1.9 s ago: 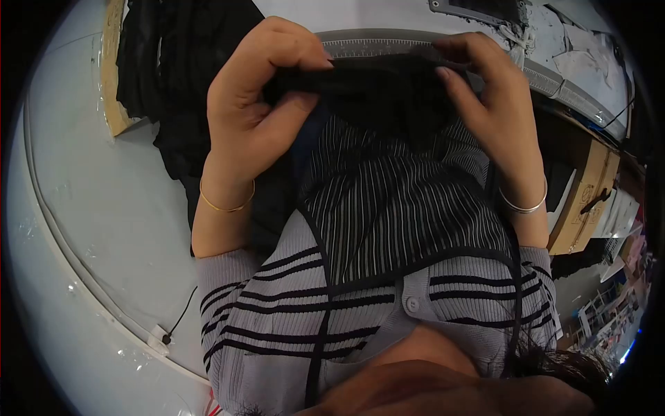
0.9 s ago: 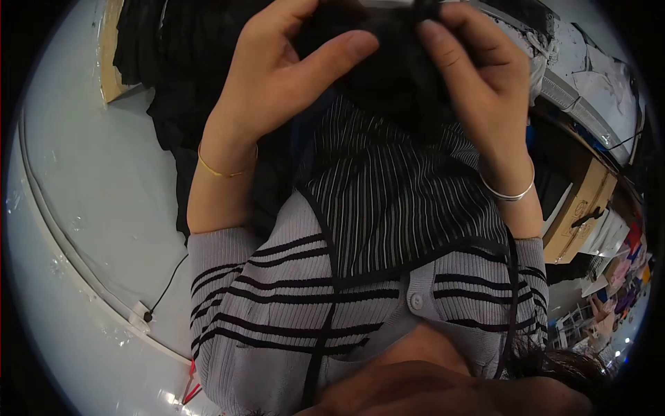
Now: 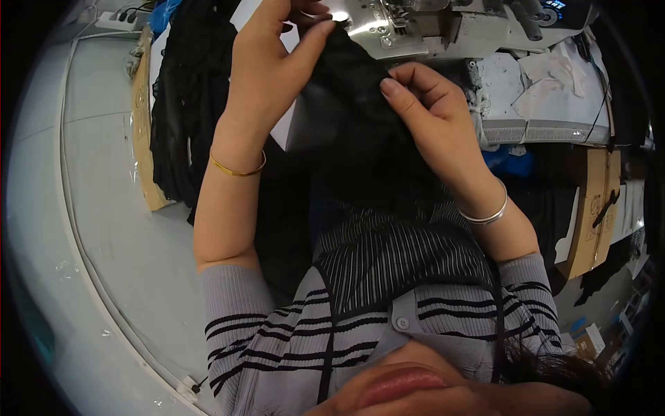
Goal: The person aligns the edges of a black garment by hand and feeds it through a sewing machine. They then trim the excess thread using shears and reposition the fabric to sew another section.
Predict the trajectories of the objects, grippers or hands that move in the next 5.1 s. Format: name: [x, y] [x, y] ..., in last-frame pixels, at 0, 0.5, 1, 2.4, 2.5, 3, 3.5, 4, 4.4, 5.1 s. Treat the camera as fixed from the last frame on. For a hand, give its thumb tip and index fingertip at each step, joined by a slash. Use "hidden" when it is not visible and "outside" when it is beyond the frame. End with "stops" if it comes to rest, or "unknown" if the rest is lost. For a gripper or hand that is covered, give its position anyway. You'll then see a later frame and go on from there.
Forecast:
black sheer garment: [359, 125] [384, 143] [389, 127] [369, 142] [373, 143] [375, 145] [375, 145] [390, 155] [382, 115] [382, 115]
black fabric panel: hidden hidden hidden [533, 235] [534, 240] [522, 242] [506, 228] [502, 227] [510, 239] [530, 286]
left hand: [321, 15]/outside [403, 107]/[387, 43] [410, 96]/[364, 30] [370, 117]/[369, 97] [385, 128]/[381, 110] [401, 136]/[397, 124] [393, 138]/[397, 129] [426, 171]/[439, 165] [464, 224]/[479, 225] [476, 323]/[476, 291]
right hand: [382, 85]/[379, 88] [406, 112]/[405, 113] [422, 97]/[421, 103] [505, 248]/[511, 252] [502, 246]/[511, 247] [508, 216]/[517, 211] [535, 248]/[545, 255] [544, 252]/[542, 254] [558, 277]/[553, 284] [592, 320]/[597, 305]

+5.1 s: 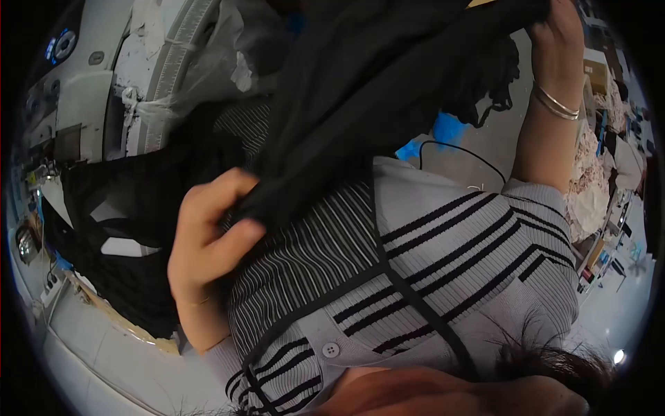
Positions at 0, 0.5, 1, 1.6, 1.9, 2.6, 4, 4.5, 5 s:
black sheer garment: [146, 187] [146, 187] [146, 187] [146, 187] [146, 187] [146, 187] [143, 224] [159, 238] [171, 256]
black fabric panel: [374, 88] [135, 270] [131, 277] [143, 393] [138, 265] [131, 233] [99, 217] [123, 241] [142, 245]
left hand: [271, 240]/[260, 201] [73, 355]/[62, 344] [87, 345]/[78, 339] [91, 318]/[84, 313] [105, 282]/[97, 276] [111, 258]/[100, 252] [68, 195]/[62, 200] [102, 246]/[91, 241] [123, 264]/[106, 267]
right hand: [542, 15]/outside [228, 156]/[226, 167] [199, 210]/[193, 197] [153, 407]/[173, 398] [129, 261]/[137, 253] [139, 222]/[147, 219] [109, 214]/[103, 208] [121, 227]/[118, 227] [134, 236]/[126, 240]

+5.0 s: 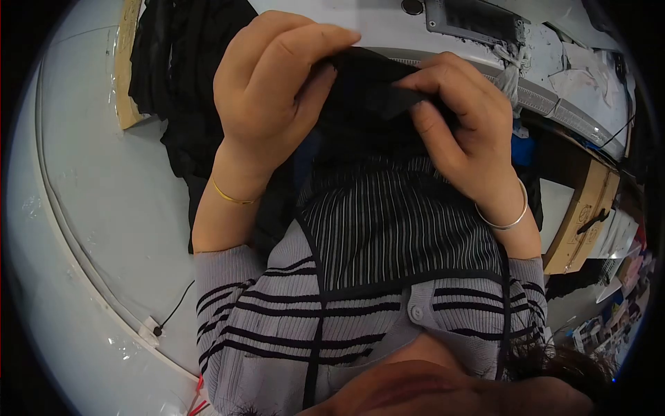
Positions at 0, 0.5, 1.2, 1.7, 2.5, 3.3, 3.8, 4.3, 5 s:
black sheer garment: [359, 135] [355, 144] [368, 89] [363, 139] [367, 138] [403, 92] [433, 96] [428, 83] [441, 115]
black fabric panel: [379, 99] [375, 109] [351, 144] [361, 111] [362, 109] outside [465, 38] [454, 7] [323, 88]
left hand: [324, 56]/[339, 36] [318, 86]/[310, 88] [348, 76]/[355, 67] [348, 79]/[361, 72] [339, 83]/[347, 68] outside [474, 7]/outside outside outside
right hand: [416, 103]/[408, 89] [416, 111]/[407, 96] [378, 145]/[377, 133] [379, 98]/[387, 93] [390, 100]/[395, 98] outside [476, 19]/[470, 17] outside [341, 171]/[312, 104]

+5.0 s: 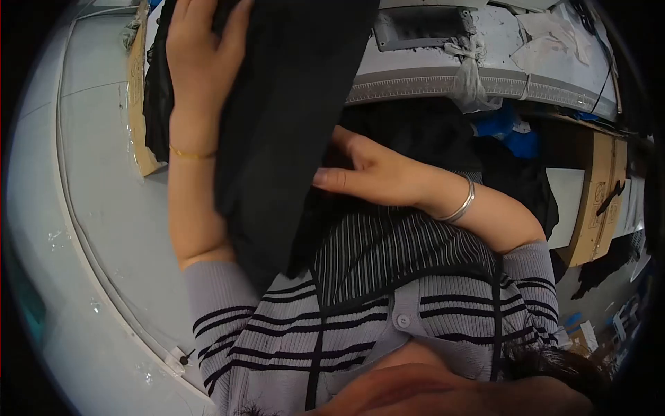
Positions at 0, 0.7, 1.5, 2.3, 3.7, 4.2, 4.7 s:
black sheer garment: [405, 125] [383, 138] [416, 126] [384, 76] [370, 94] [405, 105] [399, 96]
black fabric panel: [286, 125] [335, 48] [352, 32] outside [311, 18] outside outside
left hand: [240, 15]/outside [283, 64]/[287, 57] [392, 105]/[402, 81] [362, 16]/[353, 9] [262, 22]/[266, 20] [390, 63]/[389, 57] [381, 23]/[379, 22]
right hand: [307, 189]/[288, 139] [376, 28]/[377, 23] [396, 72]/[393, 41] [400, 67]/outside [399, 45]/outside [395, 63]/[396, 58] [393, 38]/[394, 27]

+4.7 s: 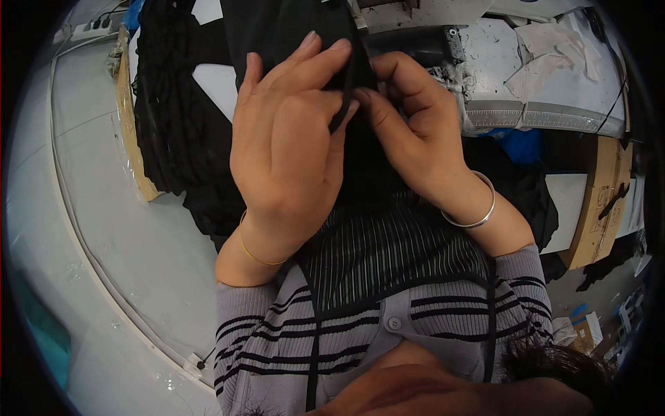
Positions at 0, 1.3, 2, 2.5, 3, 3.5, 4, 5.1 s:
black sheer garment: [364, 166] [341, 151] [345, 176] [387, 175] [343, 197] [321, 203] [325, 232] [317, 189]
black fabric panel: [286, 31] [291, 20] [333, 78] [251, 161] [300, 143] [247, 176] [266, 233] [240, 140]
left hand: [333, 94]/[328, 99] [282, 44]/[288, 28] [329, 38]/[332, 37] [168, 70]/[165, 56] [293, 145]/[278, 128] [240, 214]/[228, 204] [281, 248]/[272, 255] [207, 227]/[182, 229]
right hand: [357, 95]/[358, 79] [353, 117]/[349, 84] [359, 98]/[356, 57] [309, 211]/[319, 196] [342, 196]/[354, 190] [354, 210]/[367, 202] [345, 235]/[362, 231] [363, 179]/[366, 152]

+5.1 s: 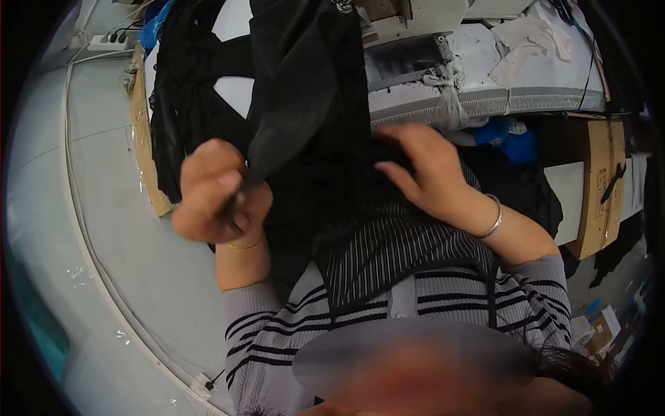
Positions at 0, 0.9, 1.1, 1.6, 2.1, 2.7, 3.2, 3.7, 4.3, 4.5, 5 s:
black sheer garment: [338, 177] [334, 126] [328, 132] [368, 153] [358, 121] [358, 110] [368, 141] [360, 139] [357, 129] [347, 138] [356, 147]
black fabric panel: [291, 99] [279, 30] [255, 58] [356, 85] [318, 47] [292, 47] [337, 76] [329, 41] [308, 38] [294, 43] [294, 71]
left hand: [251, 175]/[228, 174] [238, 9]/outside [285, 44]/[268, 25] [365, 84]/[355, 75] [320, 46]/[324, 26] [276, 37]/[288, 30] [338, 77]/[345, 52] [317, 53]/[320, 41] [317, 58]/[308, 56] [300, 84]/[288, 78] [289, 113]/[294, 116]
right hand: [379, 165]/[379, 140] [380, 95]/[377, 48] [374, 93]/[339, 37] [375, 87]/[369, 77] [367, 65]/[370, 62] [404, 74]/[385, 56] [379, 99]/[359, 64] [378, 93]/[351, 54] [370, 81]/[375, 56] [368, 93]/[364, 45] [383, 92]/[356, 45]

